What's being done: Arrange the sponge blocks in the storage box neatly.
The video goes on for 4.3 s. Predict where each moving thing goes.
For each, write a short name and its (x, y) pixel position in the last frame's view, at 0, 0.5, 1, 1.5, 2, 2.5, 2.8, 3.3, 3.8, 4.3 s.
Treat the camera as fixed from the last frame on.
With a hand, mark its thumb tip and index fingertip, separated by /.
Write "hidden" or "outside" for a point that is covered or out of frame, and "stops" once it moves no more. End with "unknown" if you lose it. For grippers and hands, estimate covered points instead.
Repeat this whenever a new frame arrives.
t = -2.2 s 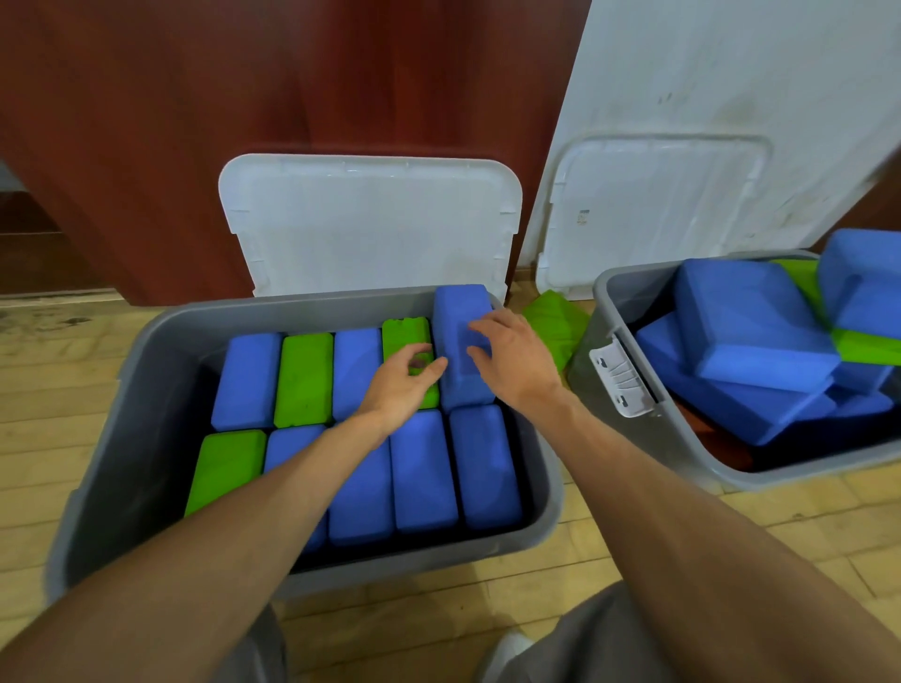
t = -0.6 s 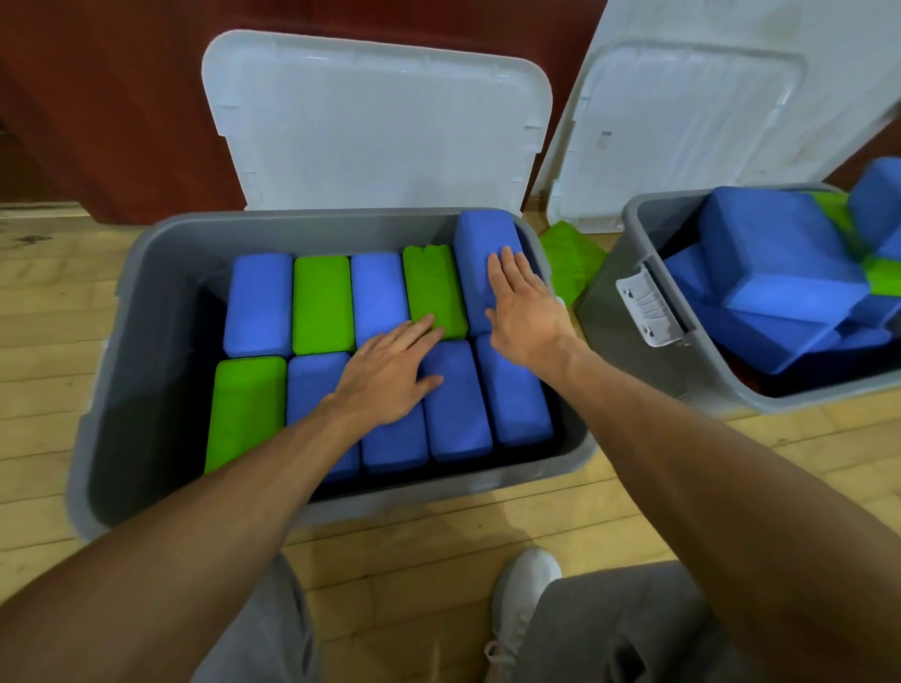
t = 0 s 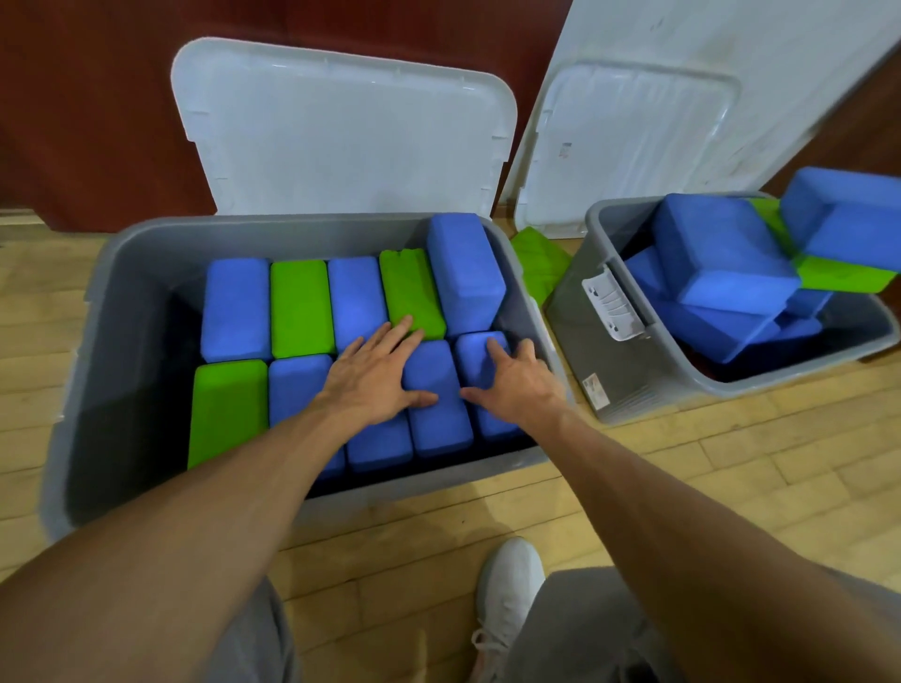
left hand: (437, 394)/(420, 322) (436, 397)/(420, 321) (432, 394)/(423, 318) (432, 369)/(426, 304) (428, 370)/(419, 310) (411, 345)/(413, 304) (420, 355)/(413, 307) (420, 355)/(414, 307) (425, 361)/(413, 306) (429, 372)/(415, 307)
right hand: (460, 387)/(496, 336) (460, 377)/(486, 323) (492, 308)/(495, 266) (467, 329)/(475, 295) (461, 325)/(468, 290) (431, 298)/(446, 258) (442, 300)/(448, 261) (445, 311)/(452, 285) (452, 318)/(454, 288) (483, 369)/(465, 295)

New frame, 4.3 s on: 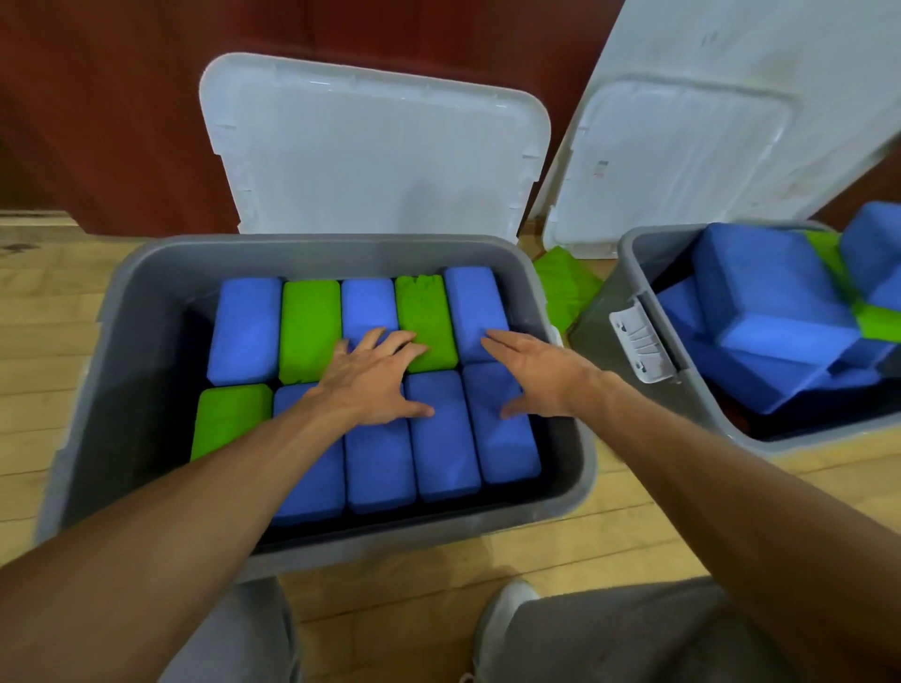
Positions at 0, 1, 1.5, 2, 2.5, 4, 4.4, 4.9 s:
left hand: (437, 411)/(427, 338) (442, 426)/(432, 327) (410, 407)/(395, 347) (255, 380)/(222, 341) (278, 408)/(252, 352) (422, 409)/(417, 345) (506, 326)/(495, 326) unknown
right hand: (495, 410)/(481, 328) (499, 423)/(486, 322) (497, 400)/(488, 332) (347, 378)/(349, 335) (365, 389)/(356, 349) (472, 386)/(468, 333) (642, 358)/(627, 374) unknown

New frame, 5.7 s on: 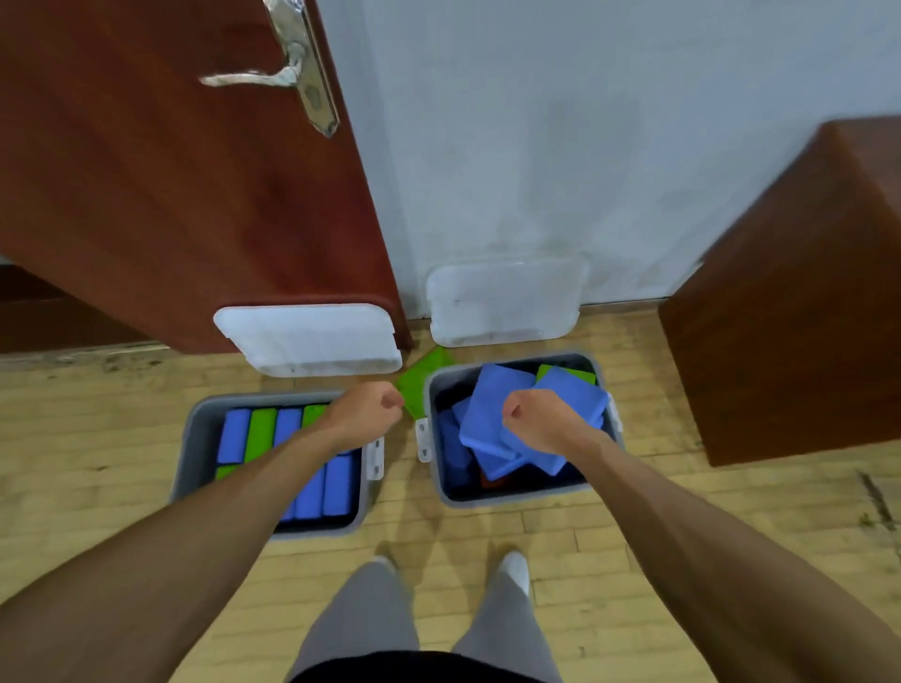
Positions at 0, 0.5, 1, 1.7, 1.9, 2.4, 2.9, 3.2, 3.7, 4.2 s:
green sponge block: (421, 379) (421, 379) (421, 379) (428, 372) (429, 369) (421, 331) (484, 383) (492, 402) (493, 408) (484, 421)
left hand: (396, 405)/(404, 402) (398, 359)/(406, 363) (411, 363)/(412, 359) (424, 385)/(412, 360) (425, 381)/(412, 358) (424, 344)/(388, 326) (476, 379)/(477, 381) (488, 400)/(484, 393) (485, 402)/(485, 400) (475, 416)/(477, 412)
right hand: (524, 430)/(524, 427) (460, 344)/(467, 354) (450, 343)/(454, 348) (445, 364)/(449, 355) (442, 359)/(447, 340) (445, 326)/(464, 311) (504, 358)/(520, 373) (515, 379)/(536, 376) (531, 392)/(531, 379) (499, 414)/(511, 403)

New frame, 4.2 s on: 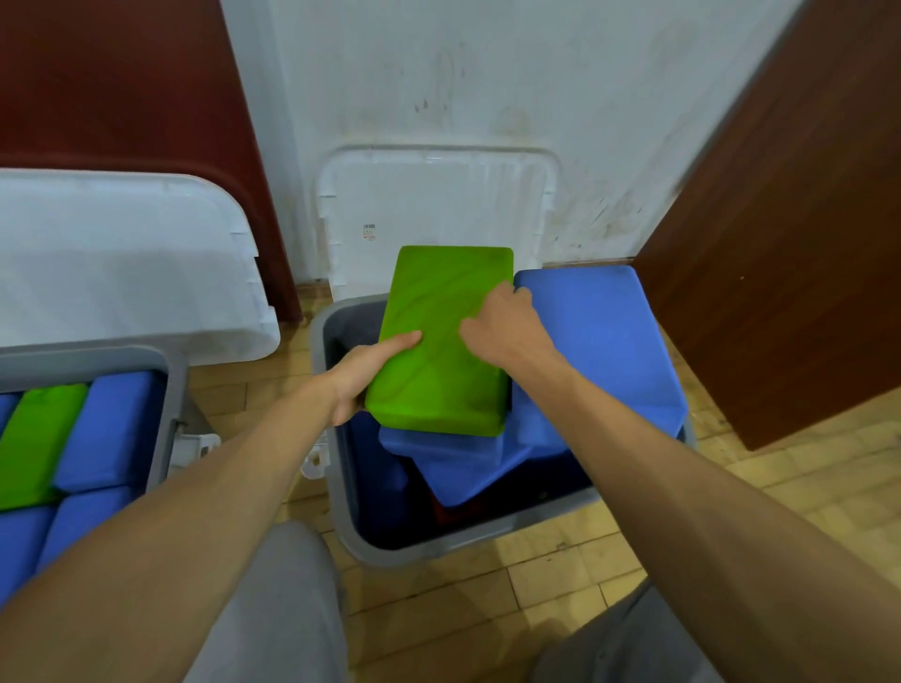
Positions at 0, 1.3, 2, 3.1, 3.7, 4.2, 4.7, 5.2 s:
green sponge block: (445, 338) (248, 248) (229, 331) (217, 323) (230, 329) stops
blue sponge block: (441, 445) (271, 378) (172, 431) (252, 406) stops
blue sponge block: (602, 352) (602, 352) (602, 352) (602, 352) (602, 352) (594, 345) (565, 291) (568, 311)
green sponge block: (541, 312) (541, 312) (541, 312) (541, 312) (541, 312) (541, 312) (541, 312) (546, 389)
left hand: (423, 339)/(423, 350) (206, 243)/(197, 254) (170, 298)/(180, 315) (104, 321)/(139, 330) (171, 271)/(181, 225) (597, 307)/(525, 331) (548, 276)/(538, 296) (567, 285)/(562, 310)
right hand: (477, 320)/(495, 304) (292, 302)/(302, 312) (230, 360)/(249, 384) (311, 284)/(352, 309) (341, 264)/(361, 310) (629, 307)/(667, 310) (637, 291)/(625, 296) (655, 275)/(616, 293)

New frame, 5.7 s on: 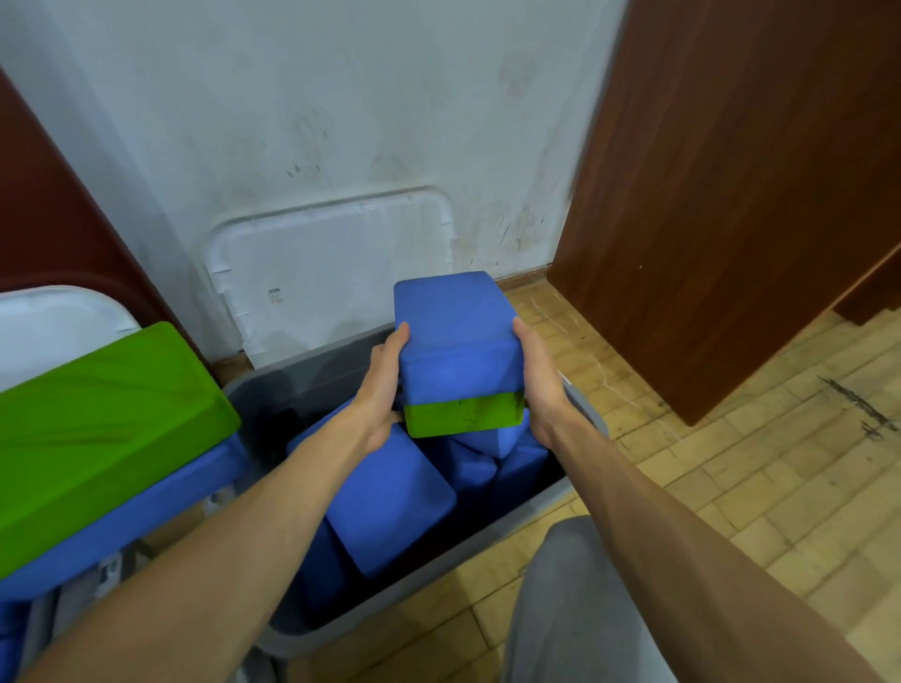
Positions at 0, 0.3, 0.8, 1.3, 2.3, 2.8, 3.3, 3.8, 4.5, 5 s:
blue sponge block: (458, 335) (357, 245) outside (18, 344) (45, 359) stops
green sponge block: (465, 414) (356, 350) outside (55, 495) (112, 416) stops
blue sponge block: (496, 439) (496, 439) (496, 439) (496, 439) (496, 439) (461, 394) (436, 378) (375, 451) (340, 450) (340, 450)
blue sponge block: (380, 490) (380, 490) (380, 490) (380, 490) (380, 490) (362, 480) (386, 550) stops
blue sponge block: (522, 466) (522, 466) (522, 466) (522, 466) (522, 466) (522, 466) (522, 466) (522, 466) (522, 466) (504, 426)
left hand: (409, 323)/(420, 343) (272, 240)/(295, 259) outside outside (398, 472)/(407, 445) (422, 490)/(451, 493) (405, 378)/(387, 398) (363, 452)/(314, 402) (428, 443)/(444, 432) (448, 449)/(440, 438)
right hand: (510, 317)/(496, 330) (407, 232)/(401, 248) outside (9, 356)/(35, 353) (495, 386)/(559, 402) (478, 392)/(499, 399) (460, 396)/(494, 383) (411, 421)/(421, 401) (477, 404)/(480, 412) (495, 439)/(528, 402)

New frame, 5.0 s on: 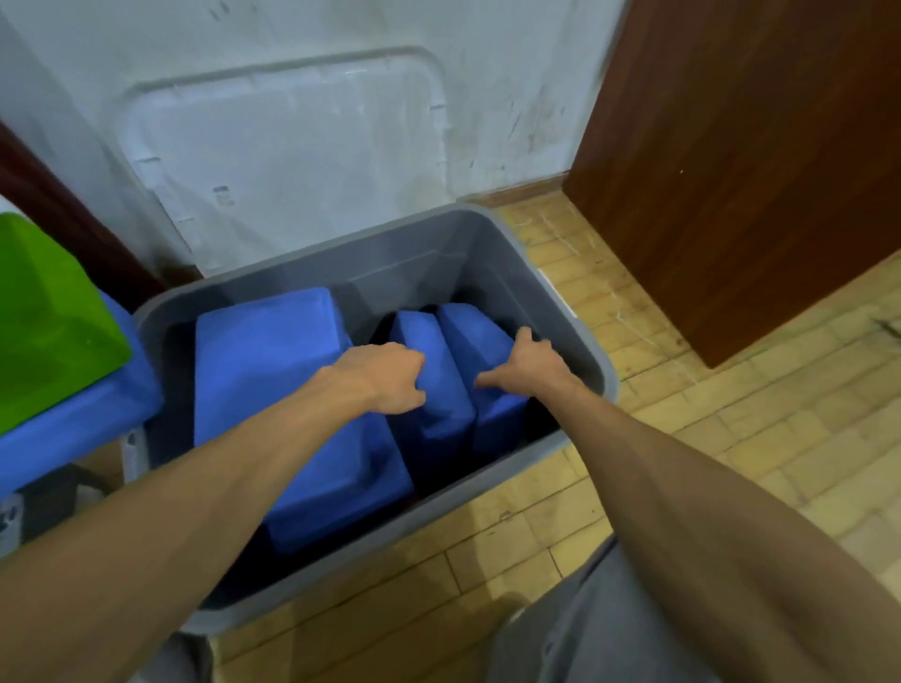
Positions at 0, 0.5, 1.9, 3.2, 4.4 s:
blue sponge block: (275, 387) (275, 387) (275, 387) (275, 387) (318, 330)
blue sponge block: (345, 500) (345, 500) (345, 500) (345, 500) (257, 423)
blue sponge block: (434, 383) (436, 372) (424, 388) (459, 405) (459, 405)
blue sponge block: (487, 366) (511, 327) (491, 331) (507, 387) (507, 387)
left hand: (415, 392)/(409, 378) (492, 450)/(479, 382) (434, 331)/(411, 344) (347, 338)/(384, 313) (263, 400)/(262, 368)
right hand: (476, 381)/(522, 337) (486, 298)/(528, 259) (471, 342)/(509, 277) (432, 348)/(439, 337) (355, 258)/(413, 235)

